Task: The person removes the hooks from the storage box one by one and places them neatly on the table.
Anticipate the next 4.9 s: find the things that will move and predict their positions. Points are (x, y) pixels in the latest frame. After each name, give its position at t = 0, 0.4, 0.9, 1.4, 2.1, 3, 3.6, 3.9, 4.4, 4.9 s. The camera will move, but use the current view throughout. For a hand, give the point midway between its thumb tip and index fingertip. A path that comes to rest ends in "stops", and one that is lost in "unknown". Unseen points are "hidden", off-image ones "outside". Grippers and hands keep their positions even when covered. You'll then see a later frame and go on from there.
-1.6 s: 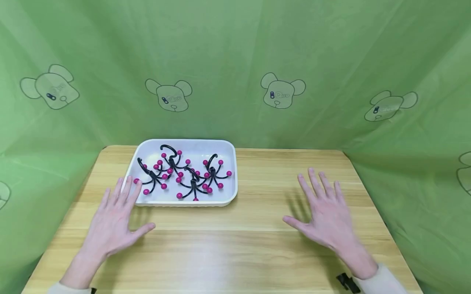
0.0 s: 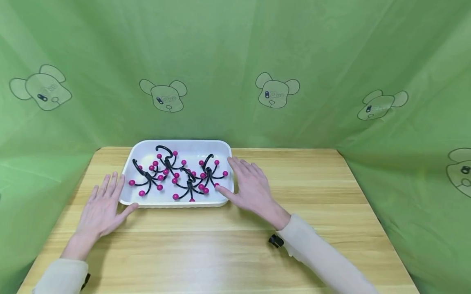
black hook with pink ball tips: (209, 172) (209, 172) (209, 172) (209, 172) (209, 172) (209, 173) (209, 169) (210, 165) (217, 161) (227, 159)
right hand: (234, 172) (229, 167) (223, 163) (221, 162) (220, 163) (221, 160) (221, 154) (223, 149) (230, 144) (243, 141)

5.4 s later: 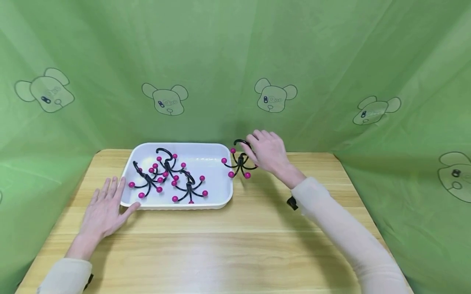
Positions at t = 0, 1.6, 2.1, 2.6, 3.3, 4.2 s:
black hook with pink ball tips: (241, 161) (253, 166) (255, 166) stops
right hand: (256, 144) (268, 152) (270, 153) (271, 153) (264, 153) (234, 162)

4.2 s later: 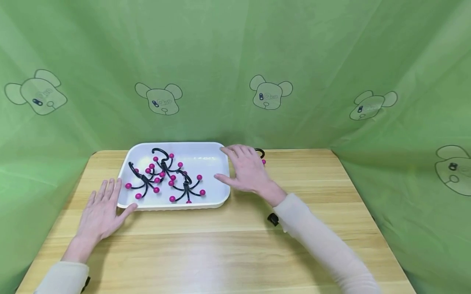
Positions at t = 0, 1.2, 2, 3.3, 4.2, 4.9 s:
black hook with pink ball tips: (186, 187) (186, 187) (186, 187) (190, 184) (203, 183) (227, 184)
right hand: (230, 161) (198, 174) (196, 175) (201, 170) (217, 167) (242, 167)

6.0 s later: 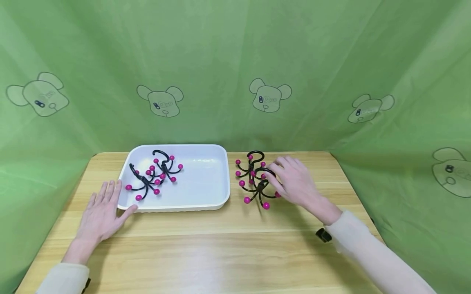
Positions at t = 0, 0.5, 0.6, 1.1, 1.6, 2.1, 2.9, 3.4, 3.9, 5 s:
black hook with pink ball tips: (260, 187) (273, 188) (275, 187) (284, 182) (288, 178) (287, 174) (284, 168) stops
right hand: (277, 172) (290, 173) (292, 172) (301, 167) (306, 164) (306, 160) (302, 154) (301, 154) (297, 152) (251, 149)

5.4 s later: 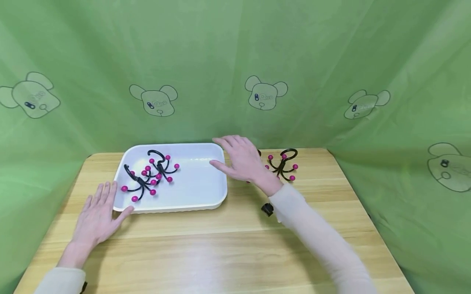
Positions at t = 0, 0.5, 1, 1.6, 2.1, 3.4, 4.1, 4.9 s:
black hook with pink ball tips: (160, 167) (160, 167) (160, 167) (160, 167) (160, 168) (165, 171) (172, 171) (174, 171)
black hook with pink ball tips: (141, 182) (141, 182) (141, 182) (141, 182) (141, 182) (143, 182) (151, 180) (151, 180)
right hand: (224, 149) (202, 152) (181, 152) (170, 153) (167, 154) (174, 156) stops

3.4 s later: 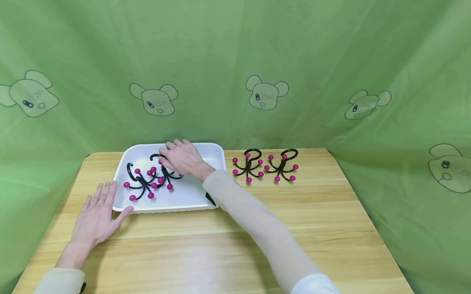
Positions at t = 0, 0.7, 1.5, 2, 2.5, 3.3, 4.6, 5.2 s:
black hook with pink ball tips: (165, 171) (172, 171) stops
right hand: (174, 156) (179, 156) (175, 155) (157, 162) (151, 167) (148, 165) (153, 164) (149, 162)

